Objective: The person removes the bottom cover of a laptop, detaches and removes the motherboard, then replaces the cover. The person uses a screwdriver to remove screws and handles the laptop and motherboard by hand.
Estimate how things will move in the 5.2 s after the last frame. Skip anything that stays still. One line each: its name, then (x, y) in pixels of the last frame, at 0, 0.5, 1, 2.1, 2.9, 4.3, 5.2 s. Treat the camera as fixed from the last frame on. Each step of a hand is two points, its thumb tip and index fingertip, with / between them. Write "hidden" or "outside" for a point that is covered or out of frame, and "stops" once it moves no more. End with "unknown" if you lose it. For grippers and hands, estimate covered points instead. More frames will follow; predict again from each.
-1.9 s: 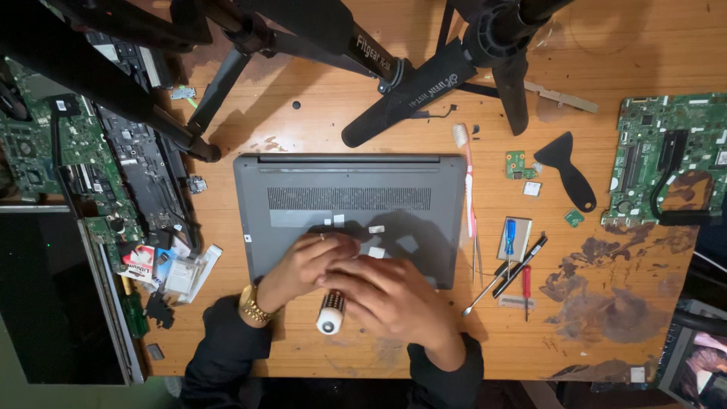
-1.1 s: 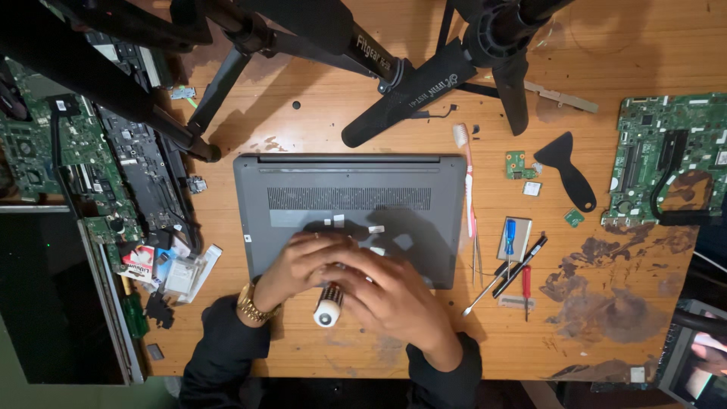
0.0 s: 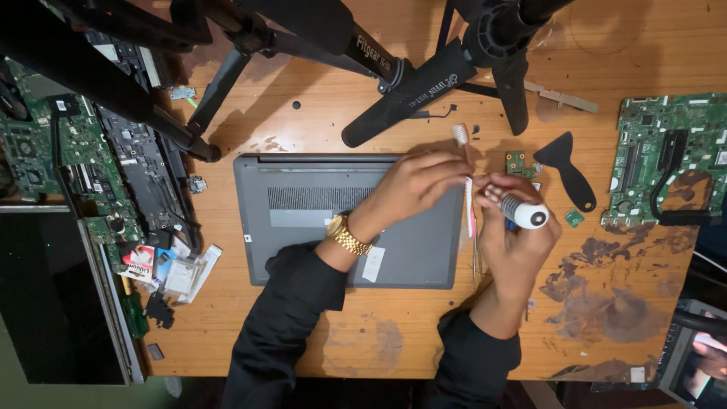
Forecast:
stars-and-stripes screwdriver with white cap: (517, 209) (513, 229) (356, 271) (340, 210) (339, 215) (196, 227) (181, 203)
left hand: (459, 185)/(466, 171) (458, 186)/(473, 175) (344, 208)/(349, 202) (353, 201)/(351, 181) (348, 205)/(348, 185) (231, 194)/(235, 181) (232, 194)/(219, 186)
right hand: (483, 193)/(496, 179) (465, 201)/(501, 192) (332, 248)/(345, 226) (344, 203)/(345, 184) (350, 217)/(339, 197) (220, 216)/(205, 200) (197, 204)/(198, 180)

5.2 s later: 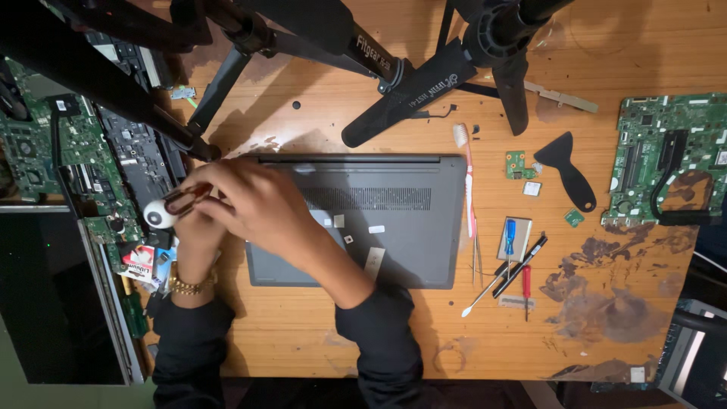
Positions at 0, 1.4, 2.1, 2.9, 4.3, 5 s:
grey Lenovo laptop: (350, 220) (350, 220) (350, 220) (352, 219) (341, 272) (343, 260)
stars-and-stripes screwdriver with white cap: (179, 203) (575, 254) (546, 260) stops
left hand: (232, 193)/(219, 185) (274, 190)/(267, 157) (329, 237)/(327, 199) (246, 208)/(240, 204) (226, 288)/(219, 277) (257, 280)/(239, 250)
right hand: (197, 203)/(198, 179) (563, 279)/(577, 276) (378, 259)/(384, 233) (417, 247)/(480, 221) (443, 281)/(447, 279) (446, 268)/(457, 283)

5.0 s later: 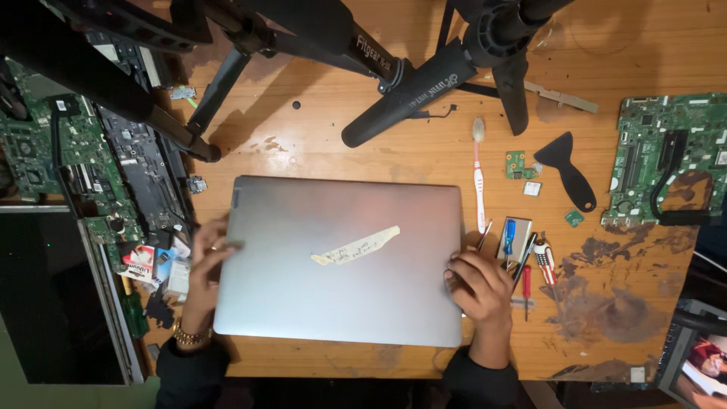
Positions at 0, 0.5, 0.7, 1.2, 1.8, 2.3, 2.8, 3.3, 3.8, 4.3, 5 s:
grey Lenovo laptop: (343, 260) (347, 258) (347, 262) (336, 251) (334, 252) (336, 252) (335, 253) (335, 256) (339, 256) (341, 261) (342, 289)
left hand: (256, 279)/(238, 249) (216, 263)/(230, 216) (255, 257)/(254, 232) (244, 248)/(242, 223) (233, 242)/(219, 200) (209, 219)/(219, 191) (198, 210)/(222, 198) (238, 218)/(231, 199) stops
right hand: (446, 267)/(458, 282) (442, 266)/(446, 268) (450, 268)/(445, 271) (441, 265)/(437, 252) (315, 202)/(339, 180) (314, 208)/(335, 188) (311, 217)/(336, 196) (312, 229)/(335, 217) (303, 281)/(327, 264) (302, 336)/(322, 308) outside/(327, 382)

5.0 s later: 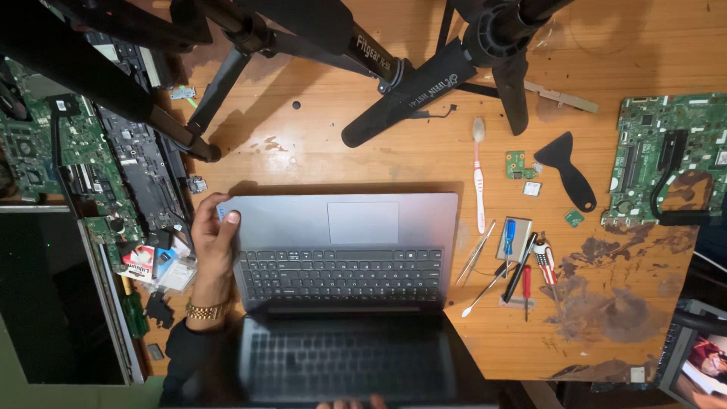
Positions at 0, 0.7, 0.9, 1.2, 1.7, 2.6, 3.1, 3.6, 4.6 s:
grey Lenovo laptop: (341, 290) (341, 295) (341, 295) (341, 301) (338, 307) (328, 277) (330, 266) (336, 264) (343, 273)
left hand: (236, 214)/(229, 198) (231, 223)/(222, 208) (227, 225)/(220, 208) (219, 237)/(208, 225) (208, 261)/(199, 249) (200, 264)/(189, 241) (213, 259)/(195, 218) (215, 246)/(222, 214) (247, 279)/(220, 219)
right hand: outside/(325, 382) (306, 402)/(328, 375) (306, 401)/(329, 374) (305, 396)/(327, 370) (303, 397)/(325, 371) (294, 277)/(313, 262) (309, 235)/(325, 222) (439, 276)/(465, 254) (458, 289)/(468, 264)

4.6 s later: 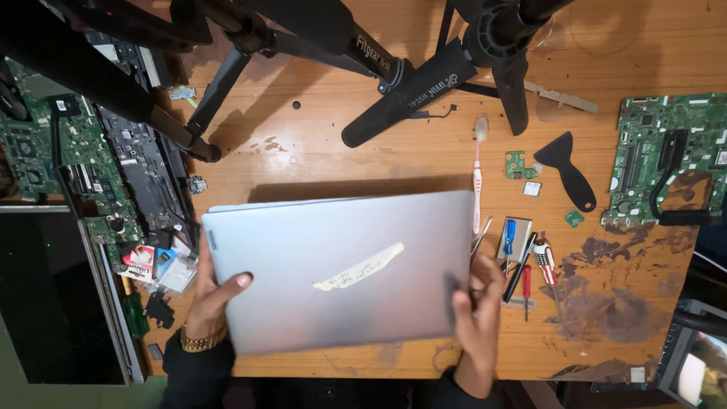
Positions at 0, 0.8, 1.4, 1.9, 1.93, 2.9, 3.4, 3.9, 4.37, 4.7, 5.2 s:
grey Lenovo laptop: (343, 272) (338, 328) (340, 323) (349, 310) (349, 310) (353, 303) (354, 308) (357, 318) (342, 285) (343, 266) (343, 261)
grey laptop bottom cover with stickers: hidden hidden hidden hidden hidden hidden hidden hidden (342, 306) (343, 275) (345, 267)
left hand: (247, 278)/(220, 217) (221, 286)/(250, 285) (192, 317)/(201, 273) (175, 351)/(200, 320) (175, 353)/(201, 322) (187, 318)/(191, 311) (201, 345)/(184, 301) (195, 372)/(205, 342) (202, 278)/(201, 270) (223, 240)/(229, 233) (220, 217)/(231, 230)
right hand: (458, 288)/(468, 262) (451, 405)/(447, 395) (484, 381)/(484, 373) (491, 365)/(486, 348) (494, 365)/(488, 348) (512, 388)/(515, 369) (462, 345)/(496, 323) (519, 371)/(523, 338) (455, 298)/(491, 292) (439, 242)/(460, 237) (428, 218)/(459, 219)

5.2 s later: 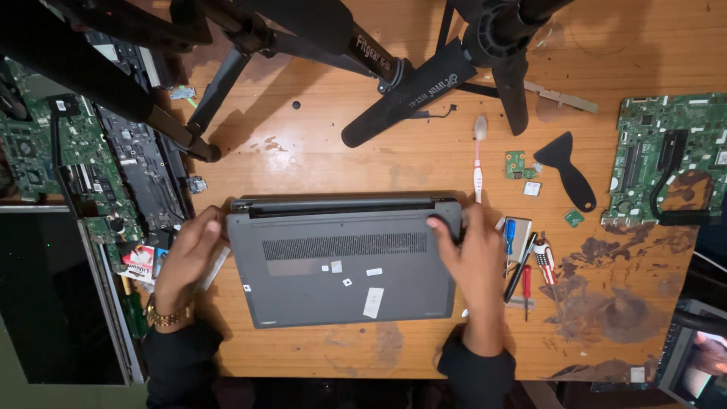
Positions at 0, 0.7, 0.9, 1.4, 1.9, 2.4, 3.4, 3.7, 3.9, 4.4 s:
grey laptop bottom cover with stickers: (346, 268) (344, 264) (345, 263) (346, 263) (346, 264) (348, 267) (362, 270) (358, 265) (357, 268) (476, 290)
left hand: (221, 218)/(232, 231) (242, 225)/(229, 224) (244, 222)/(227, 220) (247, 221)/(231, 220) (305, 224)/(280, 203) (304, 230)/(275, 210) (297, 204)/(278, 206) (290, 196)/(273, 205) (289, 200)/(273, 212) (235, 193)/(237, 186)
right hand: (430, 218)/(461, 219) (538, 270)/(554, 277) (548, 277)/(564, 285) (450, 218)/(468, 205) (409, 192)/(427, 204) (417, 199)/(431, 209) (434, 188)/(446, 215) (429, 177)/(440, 201) (426, 176)/(436, 200) (619, 256)/(610, 269)

